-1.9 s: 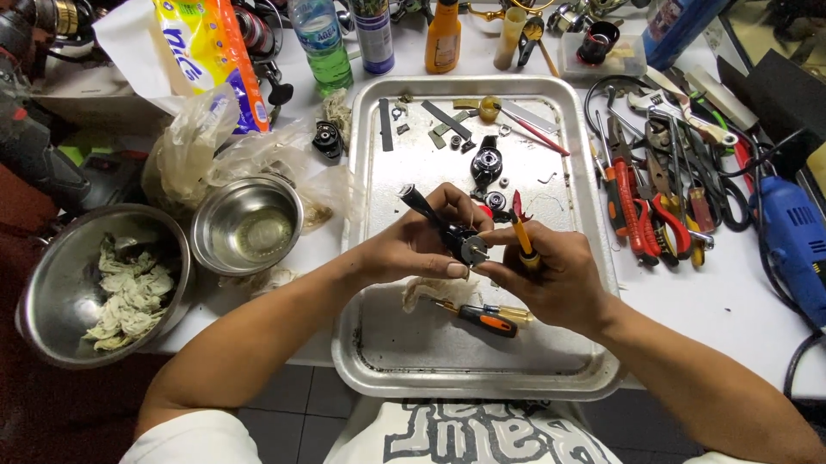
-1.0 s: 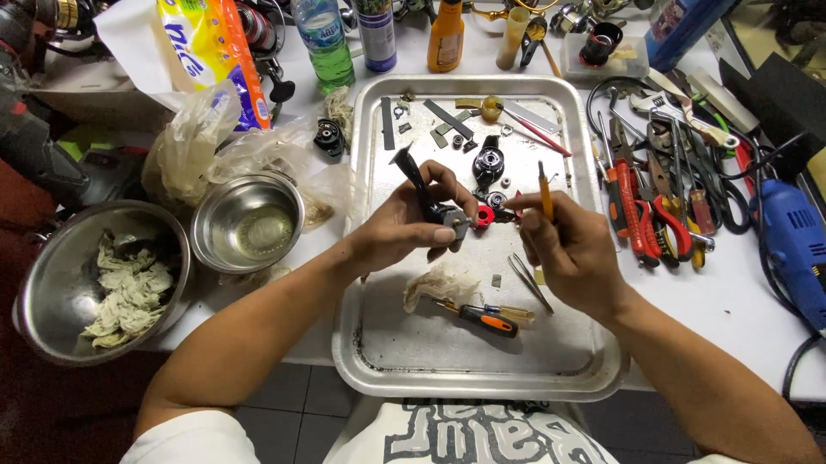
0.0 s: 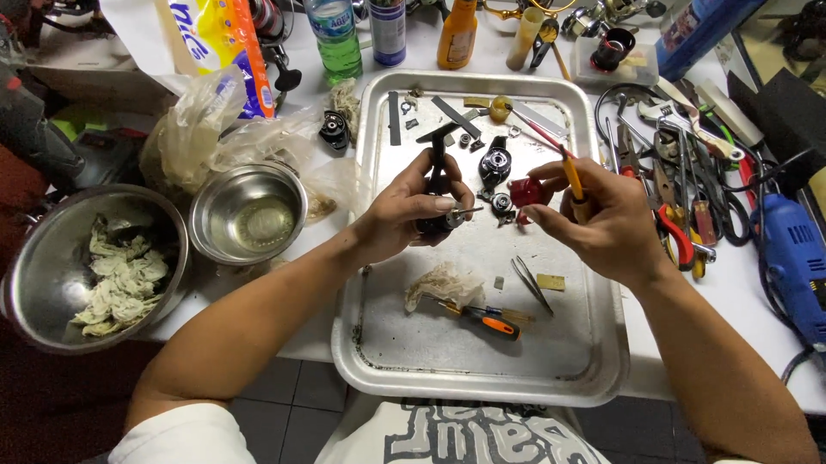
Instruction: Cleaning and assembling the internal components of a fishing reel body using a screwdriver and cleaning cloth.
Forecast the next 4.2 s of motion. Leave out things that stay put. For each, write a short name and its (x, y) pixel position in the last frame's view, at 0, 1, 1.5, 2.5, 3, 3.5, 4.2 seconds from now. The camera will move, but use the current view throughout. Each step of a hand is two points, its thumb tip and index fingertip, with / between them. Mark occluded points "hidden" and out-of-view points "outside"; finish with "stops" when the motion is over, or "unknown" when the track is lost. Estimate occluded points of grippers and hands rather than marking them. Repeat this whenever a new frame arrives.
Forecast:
black fishing reel body: (438, 211) (455, 226) (454, 230) (411, 173) (406, 169) (395, 163) (415, 191)
yellow-handled screwdriver with orange shaft: (577, 193) (525, 245) (526, 245) (509, 239) (503, 251) (507, 255) (513, 261)
red round reel cap: (527, 192) (480, 244) (479, 248) (434, 185) (429, 181) (416, 174) (431, 207)
left hand: (448, 201)/(457, 174) (470, 245)/(485, 201) (476, 244)/(489, 212) (425, 183)/(428, 143) (416, 176)/(423, 138) (402, 166)/(412, 130) (415, 204)/(440, 166)
right hand: (528, 208)/(528, 172) (487, 256)/(478, 229) (484, 259)/(475, 227) (499, 256)/(493, 223) (484, 256)/(481, 226) (456, 242)/(445, 233) (480, 228)/(475, 217)

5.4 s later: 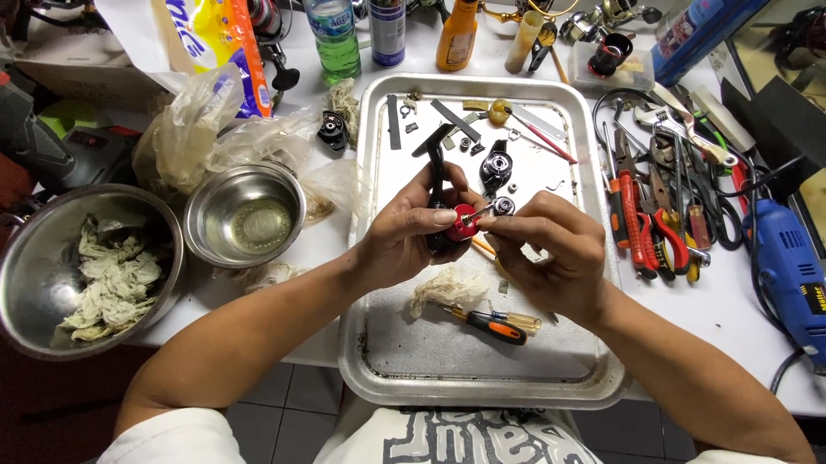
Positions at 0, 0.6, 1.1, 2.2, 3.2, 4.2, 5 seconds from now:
black fishing reel body: (439, 206) (435, 201) (392, 149) (413, 155) (415, 160) stops
red round reel cap: (462, 222) (456, 215) (412, 164) (431, 173) (433, 179) stops
left hand: (444, 213)/(459, 180) (440, 206)/(452, 175) (395, 160)/(406, 129) (415, 171)/(425, 140) (419, 176)/(425, 147) stops
right hand: (490, 229)/(486, 218) (505, 223)/(492, 205) (531, 174)/(525, 166) (600, 243)/(596, 237) (608, 234)/(593, 235) (586, 241)/(591, 214) (601, 237)/(589, 218)

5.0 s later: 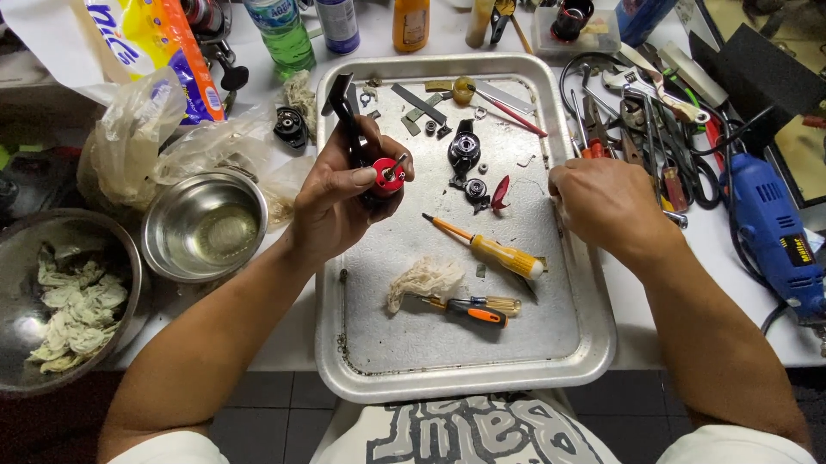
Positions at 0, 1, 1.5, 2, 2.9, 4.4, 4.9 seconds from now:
left hand: (367, 172)/(376, 136) (372, 175)/(377, 137) (375, 177)/(380, 139) (375, 179)/(379, 141) (378, 186)/(381, 145) stops
right hand: (575, 210)/(562, 192) (578, 211)/(562, 192) (578, 217)/(556, 190) (574, 218)/(555, 192) (553, 210)/(574, 183) (572, 207)/(565, 195) (559, 206)/(562, 195)

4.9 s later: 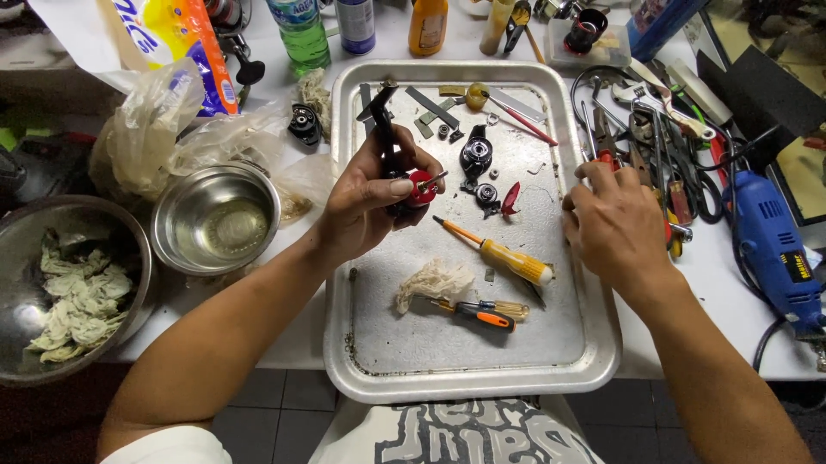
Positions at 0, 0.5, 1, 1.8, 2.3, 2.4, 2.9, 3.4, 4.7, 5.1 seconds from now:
black fishing reel body: (394, 165) (413, 192) (418, 197) (412, 195) (400, 186) (399, 187) (403, 188) (394, 184) (399, 177) (401, 180)
yellow-handled screwdriver with orange shaft: (499, 253) (499, 253) (499, 253) (499, 253) (499, 253) (499, 253) (499, 253) (491, 251) (549, 189) (547, 191)
red round reel cap: (419, 187) (449, 201) (454, 205) (447, 200) (433, 196) (431, 197) (434, 197) (424, 195) stops
left hand: (405, 184)/(409, 148) (436, 205)/(434, 172) (443, 212)/(438, 181) (447, 219)/(432, 175) (431, 214)/(416, 164) (428, 213)/(415, 162) (426, 214)/(421, 162) (424, 209)/(413, 157) (433, 210)/(418, 163) (436, 213)/(422, 167)
right hand: (570, 214)/(573, 204) (476, 211)/(481, 206) (470, 209)/(468, 206) (499, 242)/(459, 216) (521, 237)/(459, 217) (522, 234)/(462, 212) (492, 282)/(452, 211) (498, 250)/(511, 234) (553, 202)/(561, 171) (551, 204)/(556, 175)

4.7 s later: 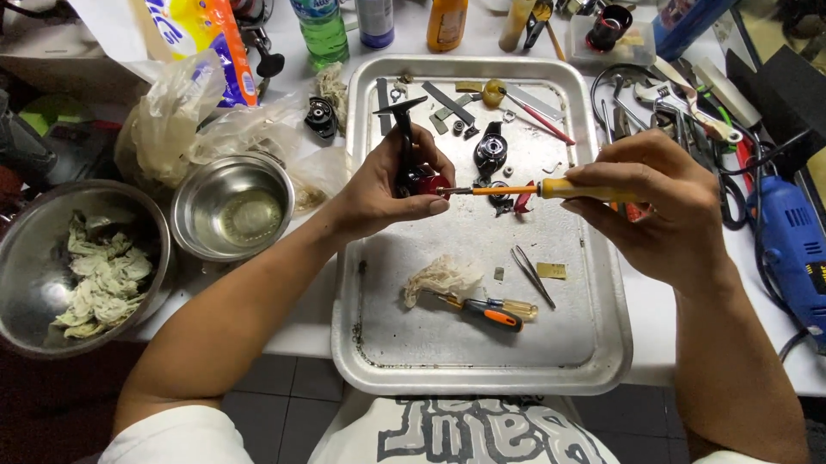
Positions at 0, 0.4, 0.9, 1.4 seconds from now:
black fishing reel body: (410, 173) (412, 176) (418, 188) (424, 192)
yellow-handled screwdriver with orange shaft: (561, 189) (559, 192) (554, 206) (554, 216)
red round reel cap: (432, 188) (434, 190) (440, 202) (443, 206)
left hand: (443, 207)/(430, 159) (446, 211)/(434, 164) (451, 220)/(441, 177) (457, 228)/(441, 189)
right hand: (565, 203)/(575, 171) (563, 205)/(569, 175) (562, 221)/(566, 193) (550, 237)/(561, 213)

